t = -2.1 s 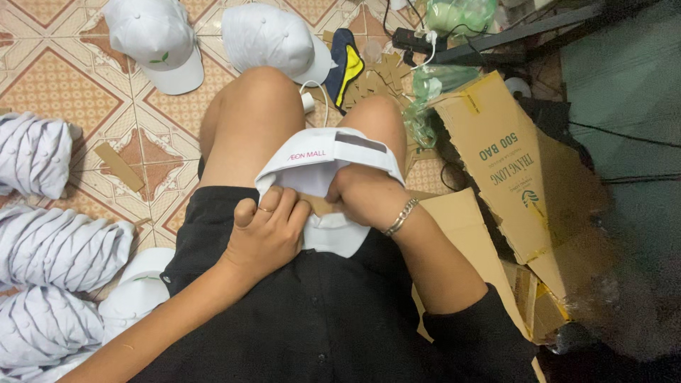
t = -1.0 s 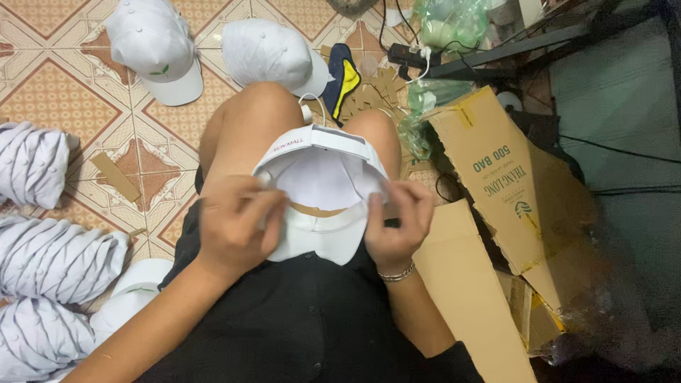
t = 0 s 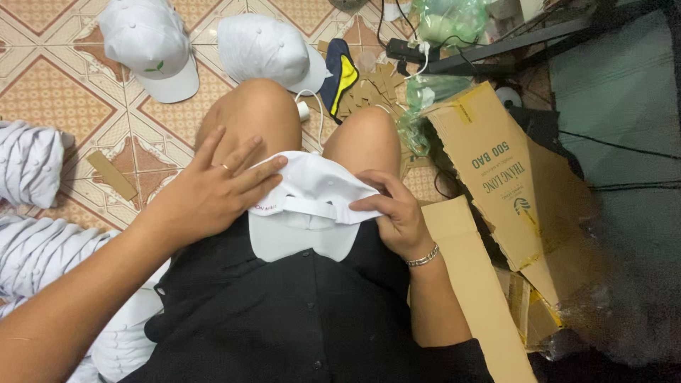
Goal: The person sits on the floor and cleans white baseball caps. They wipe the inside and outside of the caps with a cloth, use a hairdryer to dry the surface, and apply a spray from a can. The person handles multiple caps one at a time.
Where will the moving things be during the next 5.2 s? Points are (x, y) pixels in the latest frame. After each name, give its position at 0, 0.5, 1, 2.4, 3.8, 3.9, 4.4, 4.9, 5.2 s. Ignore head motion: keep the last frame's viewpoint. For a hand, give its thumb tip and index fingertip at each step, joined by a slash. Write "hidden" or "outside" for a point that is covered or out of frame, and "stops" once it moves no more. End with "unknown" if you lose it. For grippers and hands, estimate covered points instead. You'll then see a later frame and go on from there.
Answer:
white baseball cap: (311, 204) (317, 196) (320, 192) (312, 209) (169, 67) (149, 67) (147, 62) (136, 48) (152, 57)
white baseball cap: (294, 60) (294, 60) (294, 60) (294, 60) (294, 60) (294, 60) (294, 60) (294, 60) (287, 72)
left hand: (249, 201)/(282, 175) (284, 226)/(302, 183) (316, 220)/(320, 184) (263, 169)/(266, 152) (110, 41)/(122, 46) (104, 48)/(116, 55) (115, 66)/(121, 66) (111, 57)/(108, 58) (106, 108)/(102, 113)
right hand: (382, 213)/(353, 204) (359, 223)/(343, 191) (323, 232)/(327, 209) (356, 211)/(379, 177) (239, 45)/(235, 46) (205, 51)/(203, 55) (179, 51)/(180, 52) (193, 37)/(194, 26) (283, 65)/(300, 63)

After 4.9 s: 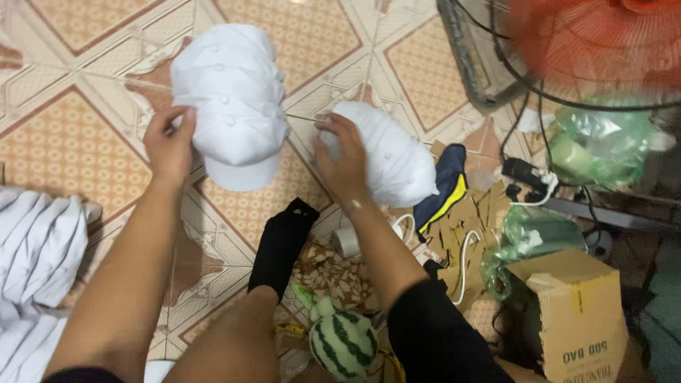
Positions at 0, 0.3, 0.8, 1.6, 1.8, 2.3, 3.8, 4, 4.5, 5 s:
white baseball cap: (236, 138) (259, 152) stops
white baseball cap: (410, 176) (411, 182) (490, 213) outside outside (372, 346) outside outside outside outside
green striped watermelon plush toy: (343, 340) (343, 340) (343, 340) (343, 340) (343, 340) (343, 340) outside outside outside outside
brown patterned cloth with green lining: (338, 277) (338, 277) (338, 277) (338, 277) (338, 277) (338, 277) (338, 277) (338, 277) (338, 277) (360, 284)
left hand: (192, 115)/(186, 110) (166, 186)/(157, 180) (212, 334)/(206, 301) outside outside outside outside outside outside outside
right hand: (321, 142)/(329, 126) (419, 193)/(439, 193) (513, 262)/(518, 266) outside outside (408, 324)/(428, 292) outside outside outside outside

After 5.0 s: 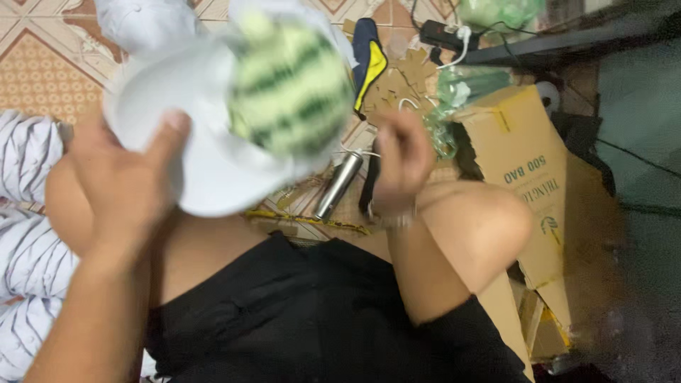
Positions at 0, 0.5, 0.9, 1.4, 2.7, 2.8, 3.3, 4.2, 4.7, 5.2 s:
white baseball cap: (213, 128) (164, 68) (161, 63) (295, 236) (296, 335) (297, 338) (335, 282) (326, 307) (321, 291) (318, 291)
green striped watermelon plush toy: (289, 90) (221, 21) (205, 13) (366, 232) hidden hidden hidden hidden hidden hidden
brown patterned cloth with green lining: (298, 159) (310, 156) (273, 153) (472, 299) (348, 318) (353, 310) (374, 237) (364, 277) (365, 247) (371, 254)
left hand: (180, 126)/(156, 102) (140, 70)/(116, 54) (140, 64)/(124, 53) (278, 228)/(270, 203) (284, 339)/(289, 285) (291, 341)/(300, 287) outside/(347, 292) outside/(349, 309) outside/(347, 299) outside/(330, 297)
right hand: (372, 136)/(370, 125) (269, 175)/(275, 163) (282, 141)/(287, 138) (512, 299)/(493, 258) (341, 349)/(332, 311) (371, 348)/(356, 317) (366, 311)/(366, 281) (337, 354)/(321, 317) (318, 308)/(307, 270) (322, 301)/(324, 273)

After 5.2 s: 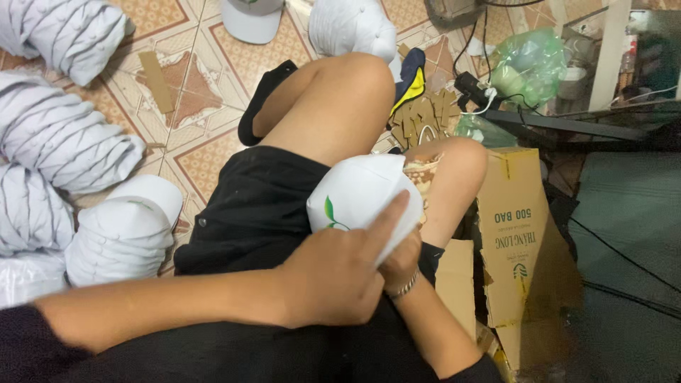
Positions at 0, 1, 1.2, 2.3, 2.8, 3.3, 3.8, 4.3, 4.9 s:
white baseball cap: (364, 202) (349, 191) (362, 221) (398, 213) (377, 196) (392, 221) (377, 204) (396, 229) (425, 232)
green striped watermelon plush toy: hidden (411, 190) (431, 222) hidden (402, 237) (390, 246) (378, 255) hidden hidden
brown patterned cloth with green lining: (422, 179) (387, 200) (389, 226) hidden (416, 212) (393, 231) (368, 251) (361, 238) (354, 222)
left hand: (371, 274)/(390, 190) (352, 252)/(384, 165) (347, 230)/(397, 167) (370, 253)/(375, 243) (350, 255)/(352, 229) (362, 271)/(361, 263) (334, 258)/(354, 226) (377, 300)/(418, 264) (340, 299)/(346, 257)
right hand: (349, 229)/(365, 198) (343, 239)/(347, 227) (364, 274)/(380, 247) (356, 231)/(359, 225) (351, 242)/(357, 236) (353, 251)/(361, 239) (409, 232)/(425, 225) (417, 214)/(454, 209) (440, 212)/(452, 196)

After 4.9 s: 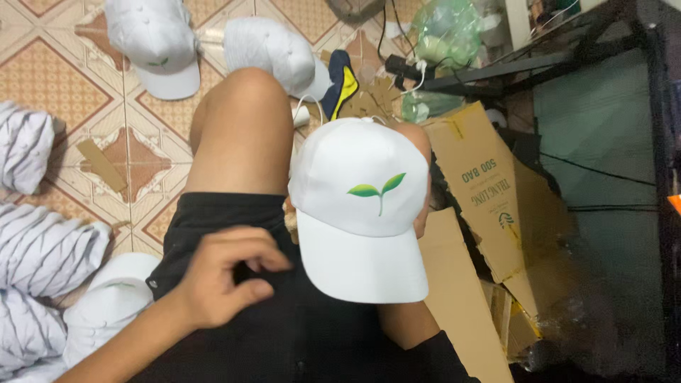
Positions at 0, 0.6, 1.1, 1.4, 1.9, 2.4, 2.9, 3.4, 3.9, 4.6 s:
white baseball cap: (360, 207) (330, 180) (335, 161) (340, 160) (339, 154) (342, 171) (339, 185) (321, 97) outside (235, 9)
green striped watermelon plush toy: hidden (315, 238) (292, 239) (300, 236) (315, 220) (308, 229) hidden hidden hidden hidden
brown patterned cloth with green lining: (291, 221) (299, 214) (322, 184) (331, 170) (329, 173) (333, 187) hidden hidden hidden hidden
left hand: (276, 296)/(282, 256) (270, 231)/(256, 203) (299, 171)/(280, 169) (296, 182)/(288, 179) (307, 184)/(288, 150) (289, 182)/(301, 160) (309, 223)/(304, 188) (294, 125)/(309, 93) (246, 28)/(245, 19) (227, 32)/(226, 22)
right hand: (364, 185)/(374, 167) (354, 197)/(359, 201) (312, 209)/(305, 185) (305, 174)/(310, 175) (353, 191)/(377, 175) (352, 196)/(368, 176) (377, 217)/(389, 222) (360, 138)/(369, 133) (273, 159)/(271, 155) (272, 175)/(288, 186)

